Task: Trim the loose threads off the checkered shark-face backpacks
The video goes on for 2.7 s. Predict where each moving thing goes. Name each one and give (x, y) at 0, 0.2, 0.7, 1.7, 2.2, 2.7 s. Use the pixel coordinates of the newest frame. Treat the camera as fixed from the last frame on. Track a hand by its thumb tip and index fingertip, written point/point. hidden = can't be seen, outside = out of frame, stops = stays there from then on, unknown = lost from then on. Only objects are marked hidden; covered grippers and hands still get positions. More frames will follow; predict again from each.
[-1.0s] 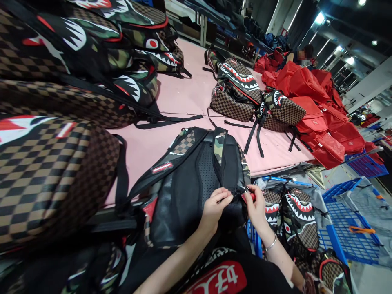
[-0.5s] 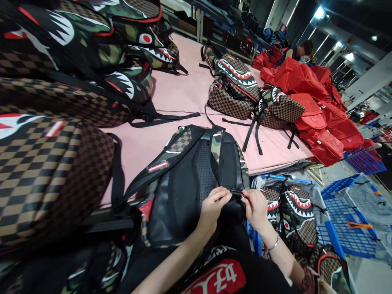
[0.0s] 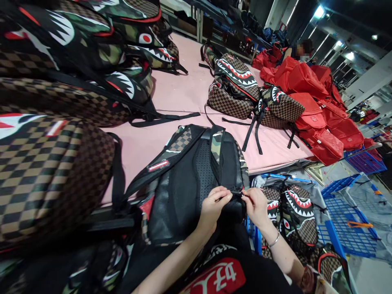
right hand: (246, 197)/(242, 197) (245, 192)/(244, 188) (232, 196)/(235, 204) (241, 195)/(239, 194) (235, 189)/(236, 193) (238, 188)/(235, 188)

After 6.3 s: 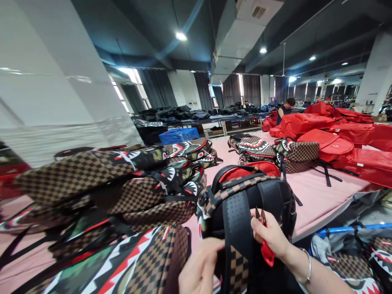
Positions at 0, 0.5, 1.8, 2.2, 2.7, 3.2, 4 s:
checkered shark-face backpack: (246, 225) (256, 225) (226, 240) (235, 248) (243, 254) (246, 256) (244, 237)
red thread snips: (263, 233) (262, 229) hidden outside (272, 263) (277, 265) (265, 223)
right hand: (248, 222)/(243, 225) (244, 223)/(239, 220) outside outside (263, 265)/(263, 258) (267, 265)/(268, 262) (250, 229)/(258, 213)

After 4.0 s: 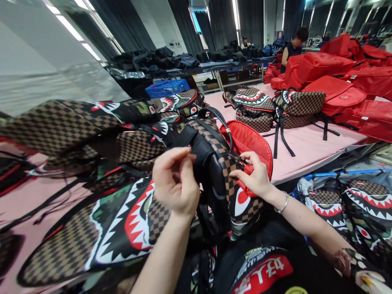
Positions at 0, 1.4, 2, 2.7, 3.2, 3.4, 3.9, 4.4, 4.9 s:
checkered shark-face backpack: (224, 178) (214, 170) (218, 173) (219, 171) (219, 172) (219, 172) (219, 171) (213, 171) (209, 169)
red thread snips: (246, 167) (252, 148) (269, 178) (269, 187) (267, 187) (267, 186) (275, 182) (261, 168) (261, 171)
left hand: (191, 162)/(192, 156) (235, 175)/(238, 176) (249, 185)/(247, 176) (252, 182)/(249, 178) (253, 182)/(251, 178) (253, 183)/(251, 177) (249, 183)/(246, 179) (244, 179)/(244, 173) (233, 173)/(238, 176)
right hand: (229, 172)/(240, 159) (245, 150)/(250, 145) (263, 177)/(263, 169) (270, 190)/(267, 183) (268, 191)/(265, 186) (269, 190)/(265, 186) (269, 184)/(270, 177) (261, 170)/(258, 164) (254, 171)/(256, 164)

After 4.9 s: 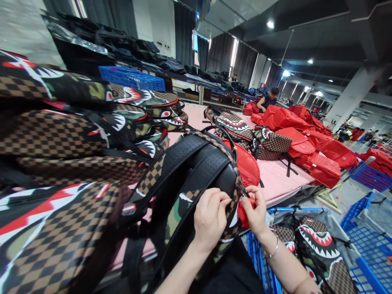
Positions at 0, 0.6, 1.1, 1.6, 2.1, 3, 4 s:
red thread snips: (249, 200) (244, 207) (253, 205) (250, 202) (238, 192) (235, 199) (243, 191)
left hand: (224, 198)/(228, 203) (220, 195)/(224, 201) (220, 193)/(223, 199) (221, 191)/(221, 199) (214, 201)/(207, 195) (207, 192)/(211, 197) (225, 211)/(220, 207)
right hand: (244, 199)/(245, 192) (244, 215)/(243, 205) (250, 211)/(250, 204) (246, 205)/(246, 200) (227, 191)/(235, 185) (230, 203)/(230, 196) (239, 190)/(239, 185)

